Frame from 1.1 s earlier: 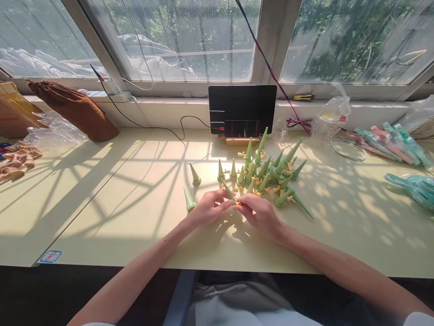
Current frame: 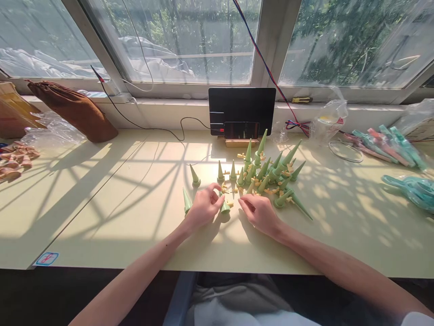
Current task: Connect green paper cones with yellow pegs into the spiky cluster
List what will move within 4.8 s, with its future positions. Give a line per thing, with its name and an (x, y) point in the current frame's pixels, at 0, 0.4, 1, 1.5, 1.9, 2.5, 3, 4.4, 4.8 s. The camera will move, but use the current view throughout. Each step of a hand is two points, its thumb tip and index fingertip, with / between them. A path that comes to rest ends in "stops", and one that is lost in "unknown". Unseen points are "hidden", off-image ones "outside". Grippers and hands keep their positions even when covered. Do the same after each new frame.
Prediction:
green paper cone with yellow peg: (225, 206) (225, 206) (225, 206) (225, 206) (225, 206) (225, 206) (225, 206) (223, 205) (223, 195)
thin yellow peg: (224, 189) (225, 188) (227, 188) (227, 189) (231, 197) (233, 199) (234, 196) (238, 194) (237, 192)
left hand: (225, 196)/(223, 194) (225, 192)/(224, 193) (225, 192)/(225, 197) (225, 192)/(226, 197) (230, 199)/(233, 199) (229, 198)/(232, 203) (227, 198)/(230, 203) (232, 207)/(230, 199) (228, 198)/(229, 189)
right hand: (242, 201)/(241, 208) (243, 202)/(241, 208) (247, 198)/(232, 192) (241, 198)/(233, 197) (236, 201)/(232, 195) (236, 202)/(233, 199) (240, 198)/(237, 197) (242, 196)/(238, 193) (244, 195)/(240, 193)

